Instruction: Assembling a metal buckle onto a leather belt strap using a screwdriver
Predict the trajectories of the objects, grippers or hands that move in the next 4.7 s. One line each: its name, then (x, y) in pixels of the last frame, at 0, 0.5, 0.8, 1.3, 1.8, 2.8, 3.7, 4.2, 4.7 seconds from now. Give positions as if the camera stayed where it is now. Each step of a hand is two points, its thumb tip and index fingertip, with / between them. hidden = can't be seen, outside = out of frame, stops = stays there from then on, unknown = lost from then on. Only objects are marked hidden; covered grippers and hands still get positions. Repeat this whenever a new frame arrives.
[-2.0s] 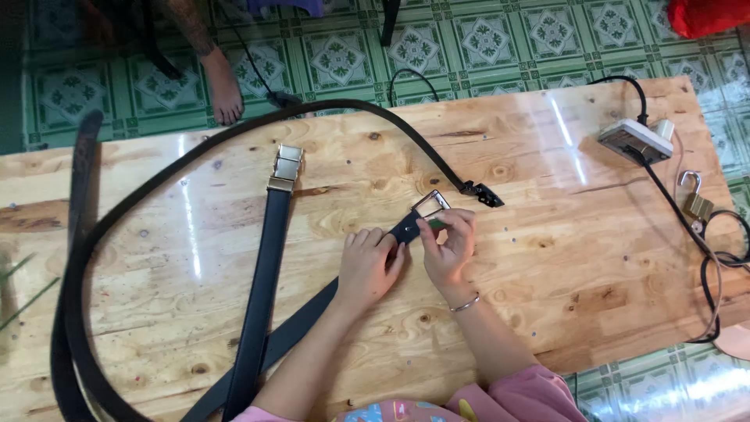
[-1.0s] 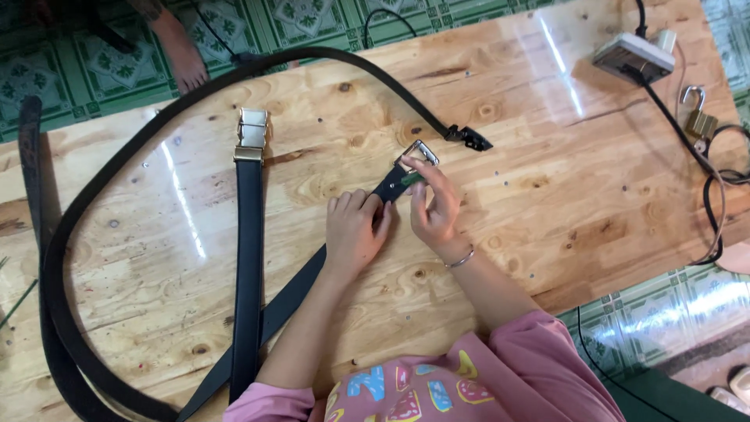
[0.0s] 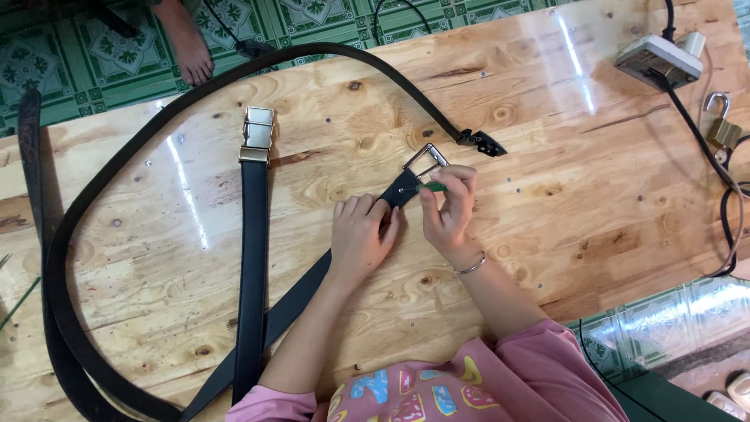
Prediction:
green-handled screwdriver: (431, 186) (424, 185) (429, 185) (418, 192) (427, 198) (511, 150) (455, 169) (449, 191) (428, 188)
black textured leather belt strap: (150, 128) (150, 128) (150, 128) (150, 128) (150, 128) (150, 128) (140, 159) (120, 165) (118, 165)
black metal clamp buckle: (484, 143) (484, 143) (484, 143) (484, 143) (484, 143) (484, 143) (420, 169) (362, 197) (374, 218)
left hand: (398, 209)/(385, 221) (397, 211)/(383, 223) (398, 211)/(384, 223) (397, 212)/(385, 224) (397, 211)/(385, 224) (410, 217)/(408, 188) (382, 203)/(385, 197) (342, 182)/(363, 181) (353, 185)/(370, 195)
right hand: (421, 189)/(433, 175) (438, 190)/(437, 162) (436, 193)/(436, 165) (423, 193)/(422, 177) (410, 183)/(423, 184) (519, 150)/(521, 130) (424, 181)/(428, 161) (433, 161)/(409, 154) (415, 189)/(405, 187)

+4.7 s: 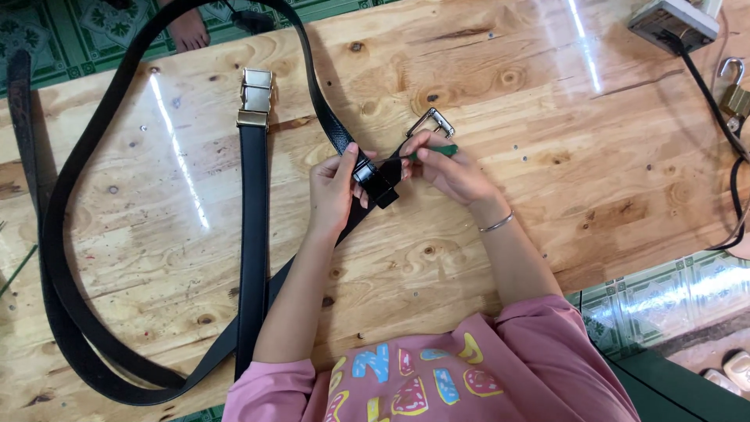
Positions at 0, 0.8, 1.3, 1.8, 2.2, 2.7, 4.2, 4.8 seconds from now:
green-handled screwdriver: (431, 151) (418, 153) (416, 151) (413, 148) (421, 155) (420, 162) (403, 158) (403, 156)
black textured leather belt strap: (107, 110) (100, 107) (104, 103) (105, 102) (109, 97) (104, 100) (100, 97) (103, 88)
black metal clamp buckle: (376, 183) (359, 150) (361, 148) (360, 148) (373, 151) (377, 151) (382, 157) (380, 162)
left hand: (354, 147)/(372, 159) (329, 142)/(350, 146) (332, 139)/(355, 147) (332, 145)/(352, 152) (344, 149)/(353, 146) (370, 156)/(349, 123) (382, 159)/(379, 150) (359, 159)/(373, 160)
right hand: (418, 152)/(408, 151) (410, 155)/(406, 146) (410, 153)/(406, 144) (410, 144)/(399, 142) (409, 149)/(394, 150) (403, 157)/(407, 154) (389, 161)/(385, 142) (391, 160)/(388, 144)

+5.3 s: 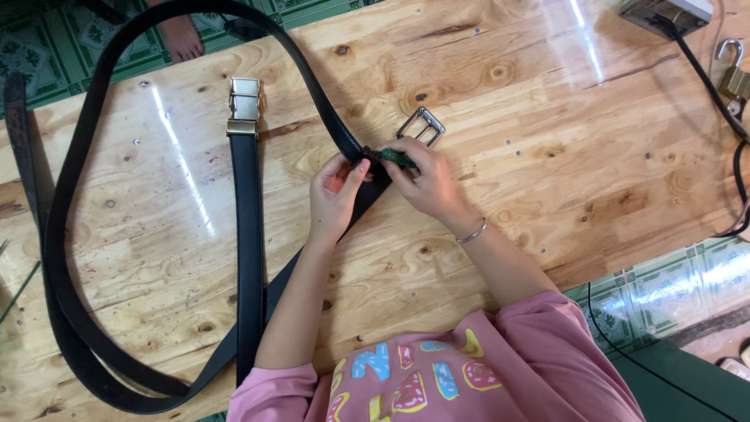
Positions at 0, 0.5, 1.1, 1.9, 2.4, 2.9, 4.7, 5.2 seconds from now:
green-handled screwdriver: (393, 156) (395, 156) (396, 165) (493, 96) (490, 101) (433, 128) (426, 144) (417, 143)
black belt with silver pin buckle: (286, 274) (286, 274) (286, 274) (286, 274) (286, 274) (297, 272) (310, 274) (298, 262)
black metal clamp buckle: (371, 161) (371, 162) (374, 167) (465, 102) stops
left hand: (367, 161)/(367, 155) (368, 164)/(367, 156) (349, 158)/(351, 153) (362, 159)/(308, 126) (382, 174)/(383, 140) (379, 171)/(376, 135) (386, 246)/(390, 269) (404, 188)/(400, 183)
right hand: (382, 159)/(378, 149) (383, 158)/(379, 149) (388, 171)/(390, 165) (476, 99)/(494, 83) (479, 96)/(491, 96) (426, 128)/(425, 123) (415, 145)/(419, 130) (399, 160)/(410, 145)

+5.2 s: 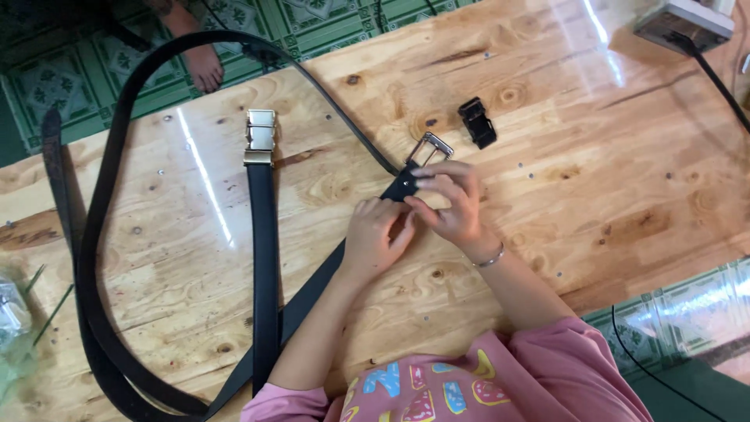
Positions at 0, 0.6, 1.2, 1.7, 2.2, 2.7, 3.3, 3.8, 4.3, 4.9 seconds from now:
green-handled screwdriver: (427, 179) (426, 182) (420, 187) (419, 200) (417, 198) (420, 197) (436, 178) (430, 183) (430, 185) (427, 193)
right hand: (409, 196)/(419, 181) (413, 188)/(435, 178) (416, 193)/(423, 179) (403, 204)/(408, 202) (405, 203)/(400, 201) (415, 203)/(409, 191) (427, 181)/(436, 173) (421, 180)/(433, 170) (423, 184)/(435, 175) (417, 194)/(427, 183)

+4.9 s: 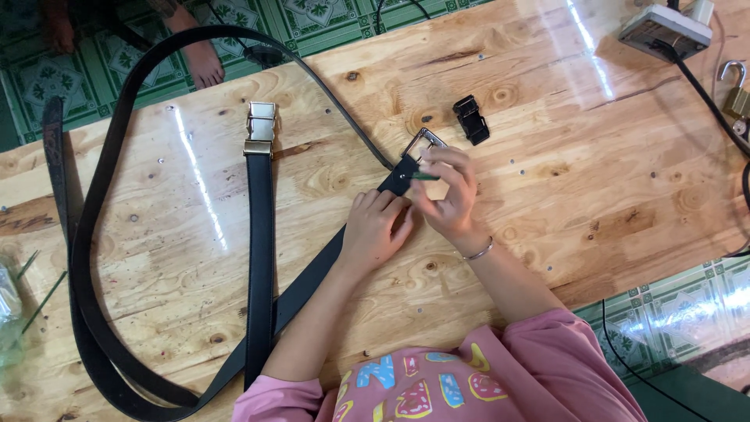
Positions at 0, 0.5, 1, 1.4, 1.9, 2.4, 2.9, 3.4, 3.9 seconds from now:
green-handled screwdriver: (423, 176) (426, 170) (431, 162) (430, 162) (434, 160) (431, 159) (431, 166) (433, 158) (430, 159)
left hand: (413, 207)/(408, 208) (414, 208)/(409, 208) (413, 208)/(408, 208) (398, 199)/(398, 187) (398, 190)/(388, 179) stops
right hand: (413, 176)/(422, 166) (414, 168)/(429, 161) (421, 165)/(429, 148) (427, 165)/(436, 147) (423, 159)/(441, 143) (424, 163)/(435, 145) (422, 165)/(434, 150) (427, 161)/(442, 144) (428, 162)/(438, 141)

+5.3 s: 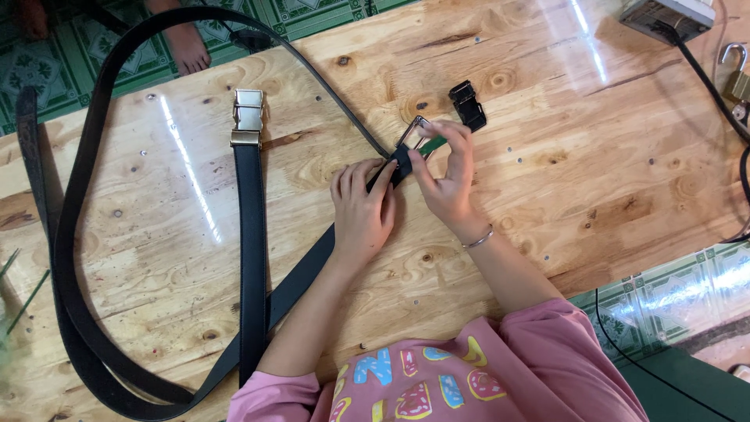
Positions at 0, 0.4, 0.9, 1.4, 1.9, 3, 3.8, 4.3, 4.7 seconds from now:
green-handled screwdriver: (429, 147) (439, 138) (442, 130) (442, 131) (441, 131) (442, 130) (449, 130) (448, 128) (443, 127)
left hand: (388, 185)/(395, 165) (385, 183)/(395, 168) (385, 182)/(393, 171) (385, 185)/(396, 174) (387, 184)/(392, 169) (386, 186)/(392, 181) (404, 168)/(401, 164) stops
right hand: (414, 148)/(435, 122) (432, 138)/(454, 108) (443, 128)/(461, 96) (443, 129)/(461, 98) (441, 128)/(457, 99) (441, 127)/(460, 95) (447, 127)/(466, 94) (443, 126)/(462, 93) (438, 127)/(456, 93)

